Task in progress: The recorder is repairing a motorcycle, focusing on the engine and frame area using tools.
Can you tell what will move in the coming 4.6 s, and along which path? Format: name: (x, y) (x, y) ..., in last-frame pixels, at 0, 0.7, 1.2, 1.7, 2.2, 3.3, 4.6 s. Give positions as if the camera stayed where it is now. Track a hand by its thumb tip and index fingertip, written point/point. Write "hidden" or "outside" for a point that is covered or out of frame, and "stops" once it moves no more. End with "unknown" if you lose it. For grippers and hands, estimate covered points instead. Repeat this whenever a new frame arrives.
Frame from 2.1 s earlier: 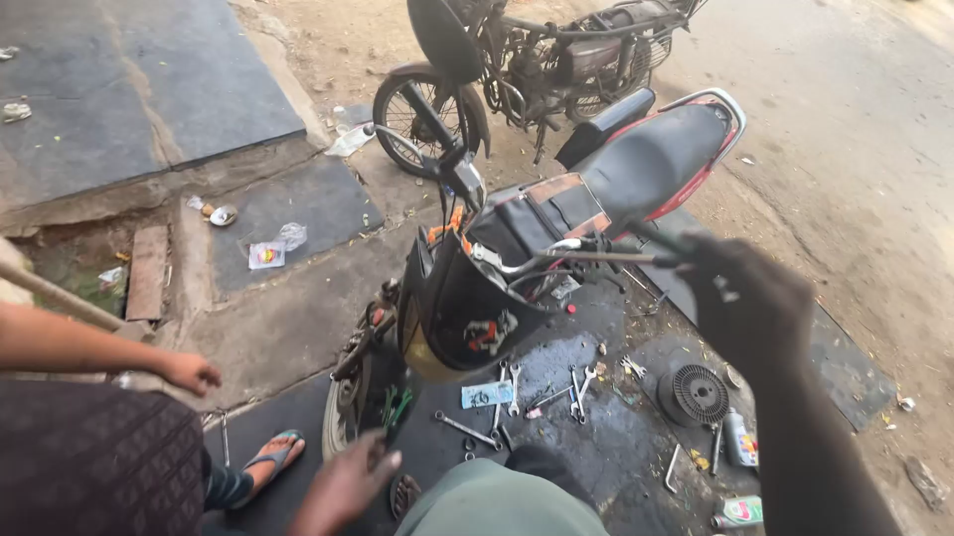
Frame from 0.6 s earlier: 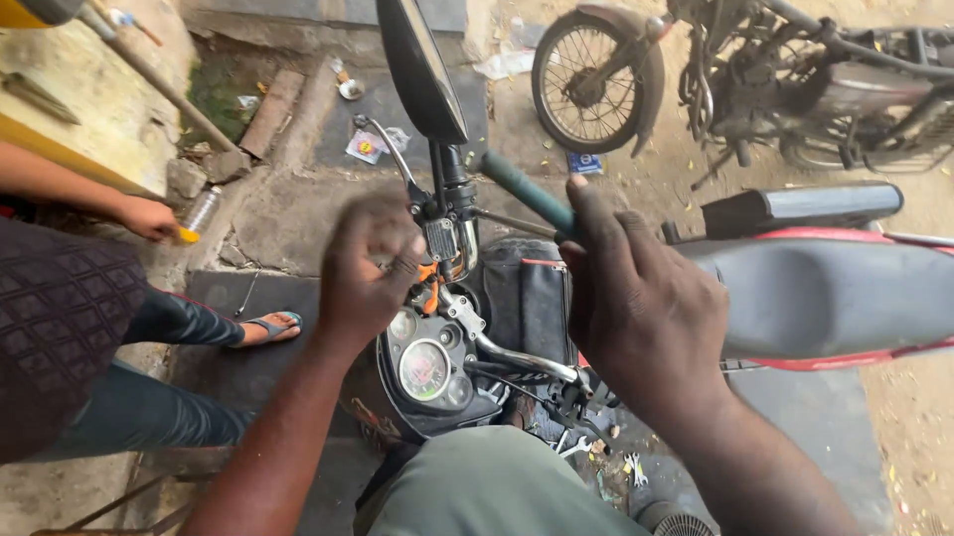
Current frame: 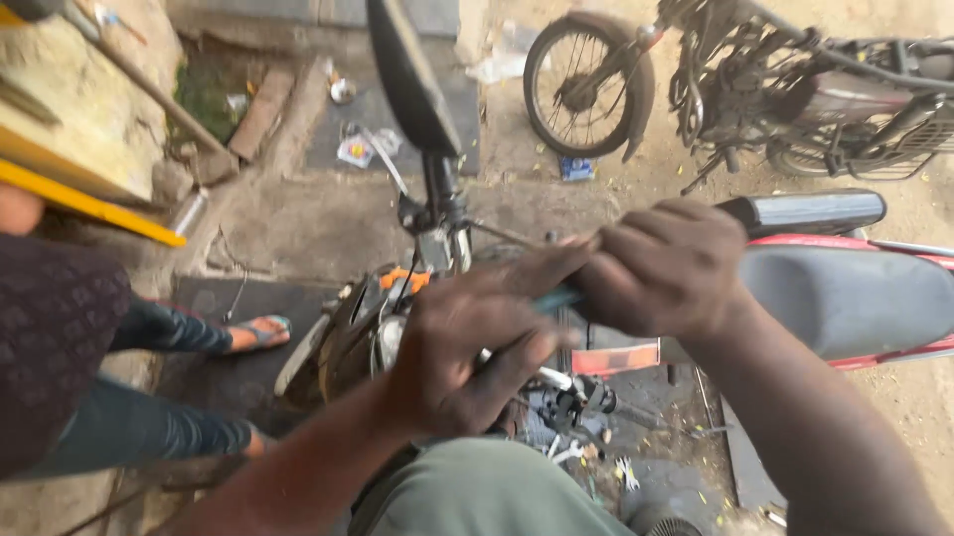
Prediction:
green T-handle socket wrench: (563, 295) (614, 319) (522, 246) (584, 273) (545, 266) (550, 253) (518, 291)
left hand: (553, 345)/(572, 340) (563, 419)/(565, 415) (521, 319)/(460, 256) (517, 252)/(528, 235) (485, 256)/(489, 223) (487, 246)/(479, 230) (486, 258)/(477, 234)
right hand: (561, 254)/(607, 262) (611, 316)/(652, 232) (561, 267)/(517, 230) (545, 301)/(587, 238) (530, 243)/(516, 196) (564, 221)/(573, 176) (485, 324)/(535, 254)

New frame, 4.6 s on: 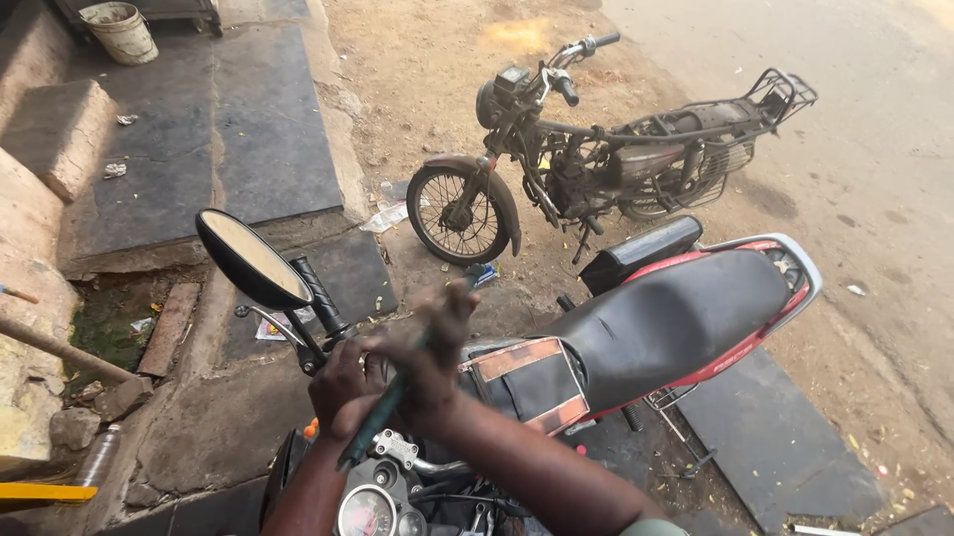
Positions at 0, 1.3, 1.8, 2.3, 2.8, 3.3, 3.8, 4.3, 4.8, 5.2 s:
green T-handle socket wrench: (402, 380) (394, 339) (426, 322) (404, 330) (393, 338) (396, 331) (306, 395) (302, 403) (308, 398) (343, 376)
left hand: (384, 361)/(369, 342) (376, 350)/(368, 340) (363, 354)/(342, 347) (357, 358)/(326, 364) (354, 357)/(324, 366) (355, 355)/(326, 366) (347, 359)/(316, 353) (261, 363)/(252, 364) (248, 298)/(270, 316) (266, 423)/(260, 400)
right hand: (339, 420)/(370, 343) (380, 351)/(380, 298) (404, 337)/(391, 319) (391, 344)/(389, 330) (380, 356)/(372, 345) (384, 349)/(382, 336) (273, 441)/(280, 409) (278, 454)/(287, 437) (273, 428)/(290, 416) (371, 386)/(362, 418)

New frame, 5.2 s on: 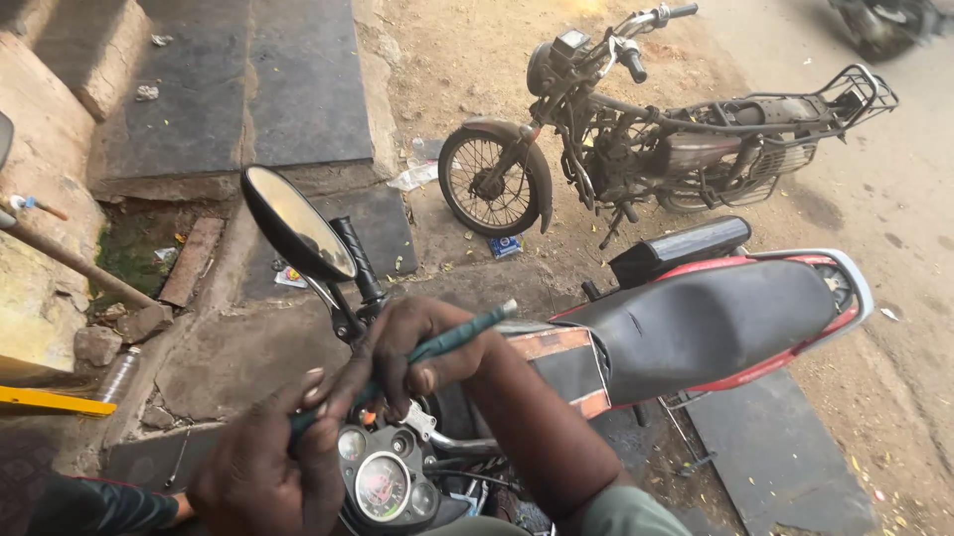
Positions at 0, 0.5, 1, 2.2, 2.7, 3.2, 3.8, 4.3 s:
green T-handle socket wrench: (395, 365) (387, 356) (312, 410) (353, 358) (356, 372) (395, 347) (383, 342) (395, 353)
left hand: (312, 404)/(304, 375) (369, 447)/(356, 411) (475, 402)/(475, 375) (381, 355)/(376, 330) (398, 339)/(374, 317) (387, 325)/(368, 319) (365, 351)/(359, 324) (350, 311)/(345, 296)
right hand: (430, 385)/(409, 411) (373, 322)/(364, 284) (315, 401)/(322, 395) (342, 470)/(352, 347) (333, 320)/(353, 243) (285, 410)/(313, 382) (338, 299)/(331, 277) (312, 400)/(292, 383)

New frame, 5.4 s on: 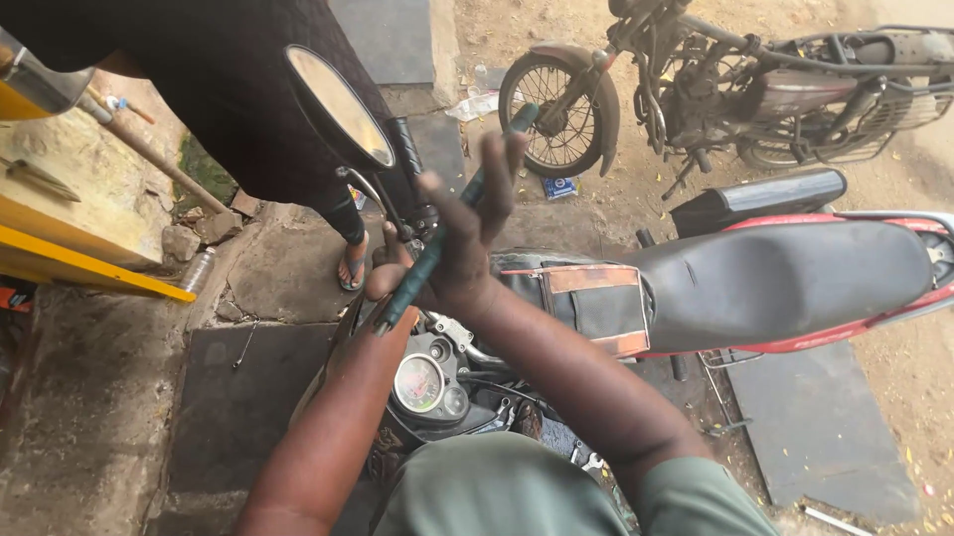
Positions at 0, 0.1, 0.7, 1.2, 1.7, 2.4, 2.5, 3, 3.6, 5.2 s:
green T-handle socket wrench: (455, 220) (454, 225) (448, 204) (371, 203) (371, 228) (418, 211) (405, 225) (393, 243) (425, 171) (414, 233)
left hand: (417, 241)/(404, 226) (416, 249)/(406, 235) (420, 253)/(415, 229) (438, 249)/(398, 227) (442, 255)/(410, 223) (449, 245)/(413, 230) (446, 246)/(409, 230) (368, 213)/(410, 164) (440, 249)/(409, 231) (433, 252)/(408, 231)
right hand: (372, 287)/(429, 176) (370, 271)/(423, 180) (452, 232)/(420, 185) (410, 244)/(356, 213) (361, 303)/(337, 226) (385, 187)/(396, 209) (377, 238)/(380, 227) (289, 278)/(316, 212) (401, 222)/(379, 178) (401, 209)/(346, 177)

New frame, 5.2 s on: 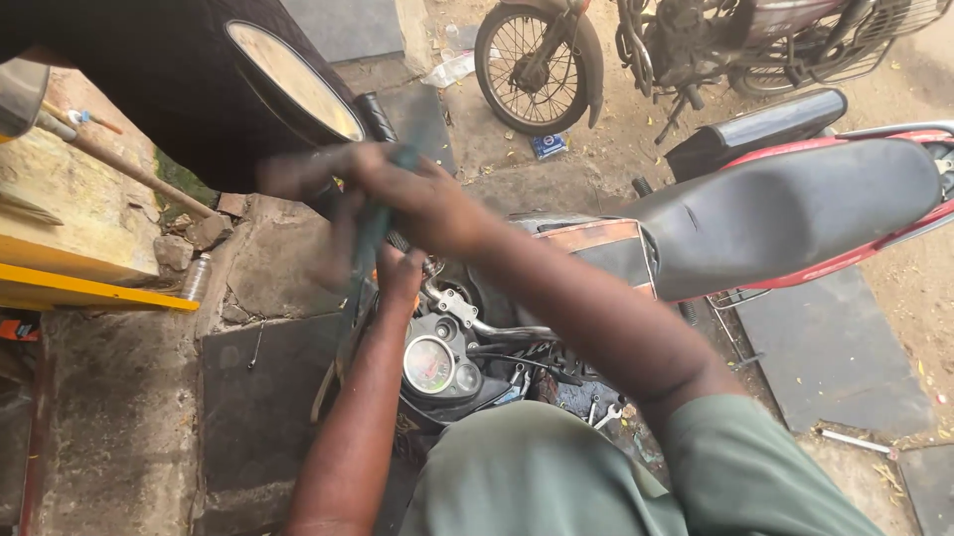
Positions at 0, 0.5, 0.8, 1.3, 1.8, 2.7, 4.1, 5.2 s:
green T-handle socket wrench: (380, 208) (391, 197) (373, 166) (374, 256) (505, 136) (396, 216) (437, 191) (421, 165)
left hand: (424, 232)/(398, 215) (427, 219)/(395, 209) (395, 214)/(378, 209) (430, 237)/(398, 210) (432, 231)/(395, 228) (436, 237)/(397, 225) (450, 198)/(441, 182) (449, 201)/(428, 189)
right hand: (359, 184)/(303, 159) (343, 235)/(304, 214) (361, 207)/(355, 133) (355, 219)/(336, 245) (535, 84)/(469, 157) (362, 183)/(339, 134) (449, 118)/(407, 146) (430, 128)/(425, 121)

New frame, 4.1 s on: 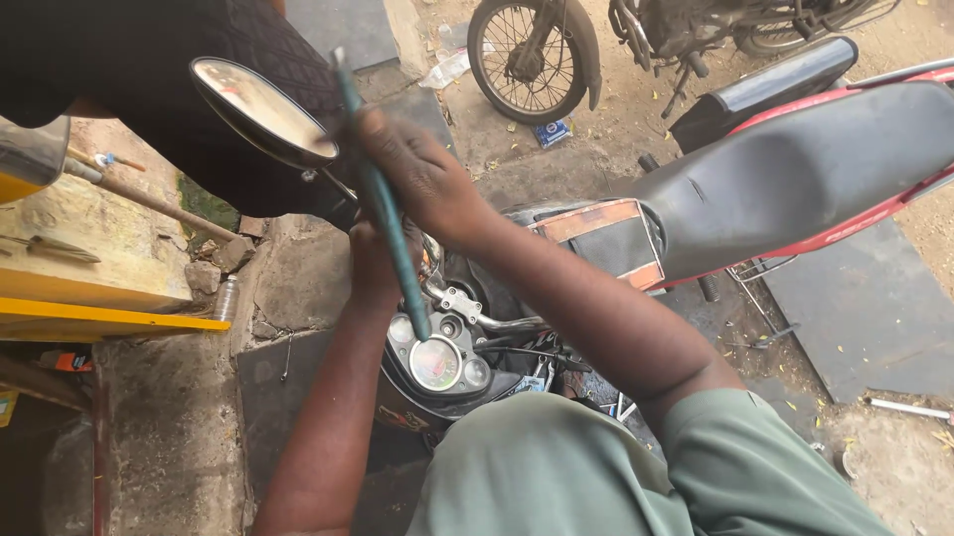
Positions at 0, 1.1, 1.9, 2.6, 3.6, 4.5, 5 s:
green T-handle socket wrench: (382, 201) (372, 176) (385, 194) (335, 201) (291, 152) (319, 200) (370, 193)
left hand: (413, 204)/(402, 189) (418, 206)/(397, 196) (410, 243)/(383, 242) (396, 230)/(388, 223) (384, 235)/(398, 231) (375, 235)/(375, 232) (383, 234)/(386, 231)
right hand: (378, 129)/(349, 160) (373, 139)/(373, 132) (359, 211)/(339, 127) (329, 212)/(319, 185) (288, 197)/(315, 170) (304, 199)/(305, 171) (335, 208)/(351, 161)

